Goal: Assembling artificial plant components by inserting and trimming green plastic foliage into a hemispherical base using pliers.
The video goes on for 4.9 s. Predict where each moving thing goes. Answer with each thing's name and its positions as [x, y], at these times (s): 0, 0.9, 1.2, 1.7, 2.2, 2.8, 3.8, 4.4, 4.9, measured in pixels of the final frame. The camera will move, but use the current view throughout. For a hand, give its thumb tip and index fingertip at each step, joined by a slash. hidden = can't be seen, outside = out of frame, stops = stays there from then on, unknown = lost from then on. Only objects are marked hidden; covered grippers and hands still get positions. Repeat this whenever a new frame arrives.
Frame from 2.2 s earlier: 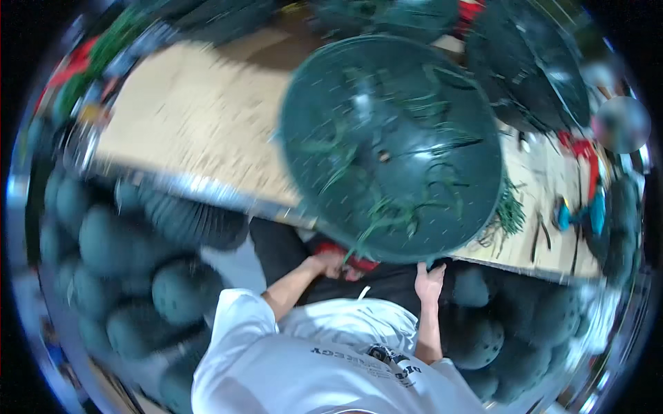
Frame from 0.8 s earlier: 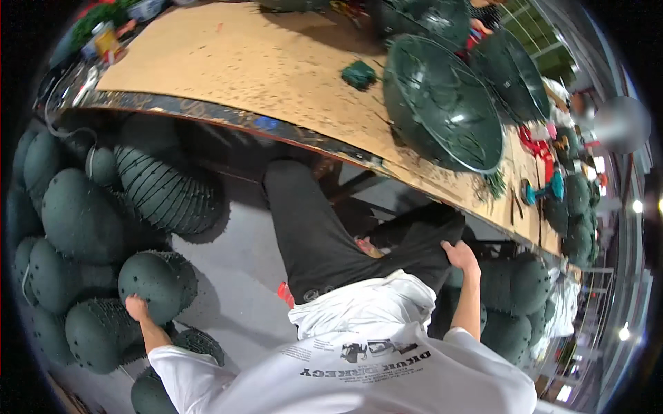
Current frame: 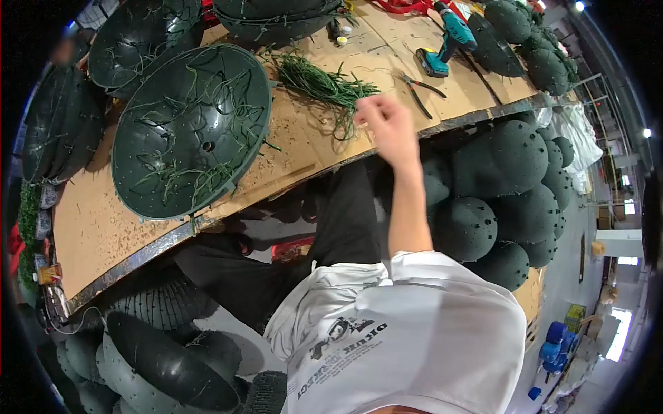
green plastic bowl threaded with stems: [192, 132] [192, 132] [192, 132] [183, 137] [87, 247] stops
empty perforated green plastic bowl: [171, 362] [251, 325] [244, 304] [234, 312] [233, 314] [237, 303] [125, 240] [187, 158] [181, 148]
bundle of green plastic stems: [321, 85] [338, 70] [303, 54] [291, 56] [128, 159] [145, 160] hidden hidden hidden
black and red pliers: [418, 91] [418, 91] [418, 91] [418, 91] [418, 91] [418, 91] [418, 91] [422, 73] [215, 223]
left hand: [156, 404]/[158, 398] [190, 330]/[187, 334] [254, 315]/[250, 316] [259, 311]/[253, 313] [252, 322]/[247, 322] [253, 325]/[245, 326] [135, 234]/[143, 225] [125, 187]/[134, 181] [104, 175]/[117, 166]
right hand: [360, 102]/[357, 107] [329, 73]/[338, 64] [287, 49]/[292, 59] [271, 57]/[278, 59] [98, 167]/[114, 155] [113, 174]/[139, 164] [402, 100]/[422, 77] [425, 82]/[430, 79] [239, 234]/[240, 202]

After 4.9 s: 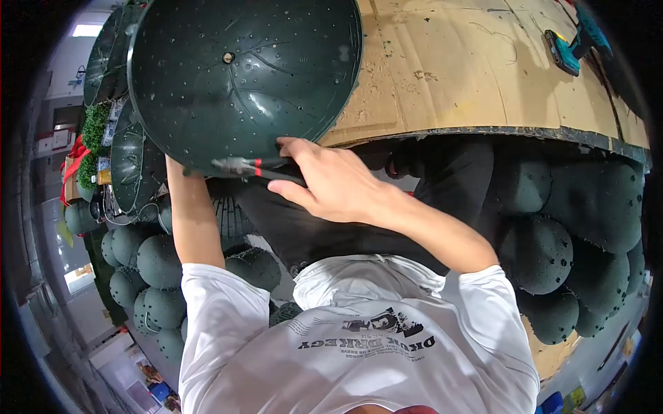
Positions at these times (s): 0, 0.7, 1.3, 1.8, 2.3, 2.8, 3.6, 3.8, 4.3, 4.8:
empty perforated green plastic bowl: [245, 78] [243, 91] [236, 97] [239, 92] [240, 90] [243, 98] [254, 116] [249, 121] [230, 135] hidden
black and red pliers: [254, 168] [272, 167] hidden hidden [283, 201] [322, 117] [296, 139] [293, 143] [308, 142] [336, 176]
left hand: [159, 101]/[177, 91] [150, 117]/[138, 103] [145, 111]/[131, 101] [142, 118]/[129, 104] [131, 123]/[114, 100] [135, 125]/[122, 96] [163, 123]/[148, 86] [163, 132]/[149, 90] [168, 129]/[159, 57] unknown
right hand: [278, 185]/[294, 148] [294, 189]/[310, 157] [320, 261]/[326, 246] [327, 267]/[335, 253] [328, 218]/[333, 187] [387, 139]/[387, 109] [369, 151]/[368, 118] [362, 150]/[367, 116] [357, 143]/[383, 134] [368, 192]/[380, 173]

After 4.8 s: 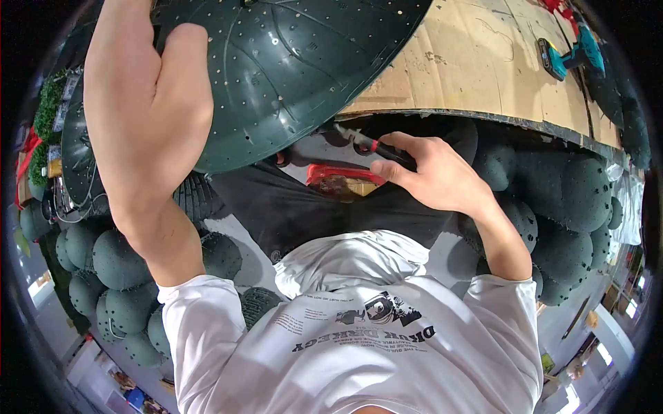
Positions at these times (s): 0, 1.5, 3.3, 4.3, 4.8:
empty perforated green plastic bowl: hidden [291, 64] [225, 62] [249, 39] [267, 50]
black and red pliers: [371, 146] [323, 66] [390, 99] [347, 94] [395, 109]
right hand: [381, 166]/[387, 148] [331, 82]/[344, 62] [398, 120]/[404, 87] [359, 111]/[365, 76] [410, 134]/[414, 98]

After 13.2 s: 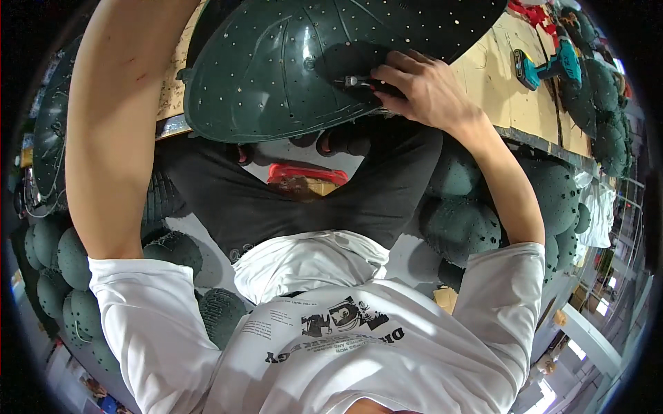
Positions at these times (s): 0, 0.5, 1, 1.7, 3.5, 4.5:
empty perforated green plastic bowl: hidden [334, 52] [320, 34] [309, 41] [301, 58] [185, 1]
black and red pliers: [368, 84] [393, 67] [346, 57] [344, 58] [366, 6] [467, 57]
right hand: [381, 92]/[378, 71] [388, 87]/[388, 65] [355, 71]/[367, 53] [360, 71]/[361, 46] [366, 13]/outside [467, 72]/[484, 61]

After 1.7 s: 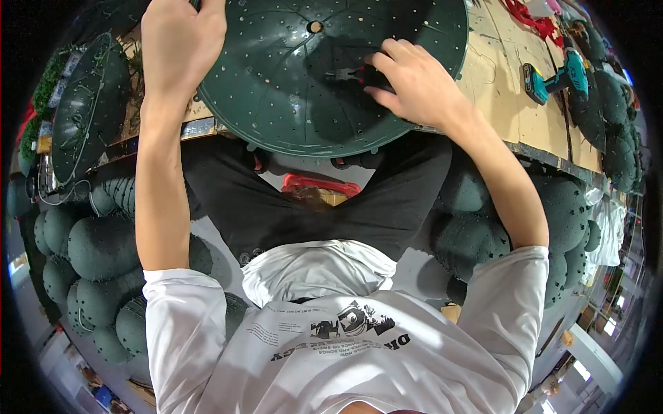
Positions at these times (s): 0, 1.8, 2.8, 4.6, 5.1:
empty perforated green plastic bowl: [326, 57] [318, 73] [215, 14] hidden hidden
black and red pliers: [359, 75] [380, 25] [477, 75] [340, 81] [339, 81]
left hand: outside outside [130, 3]/outside unknown
right hand: [374, 87]/[375, 63] [379, 32]/[385, 15] [477, 89]/[494, 79] [353, 99]/[357, 70] [354, 97]/[354, 66]

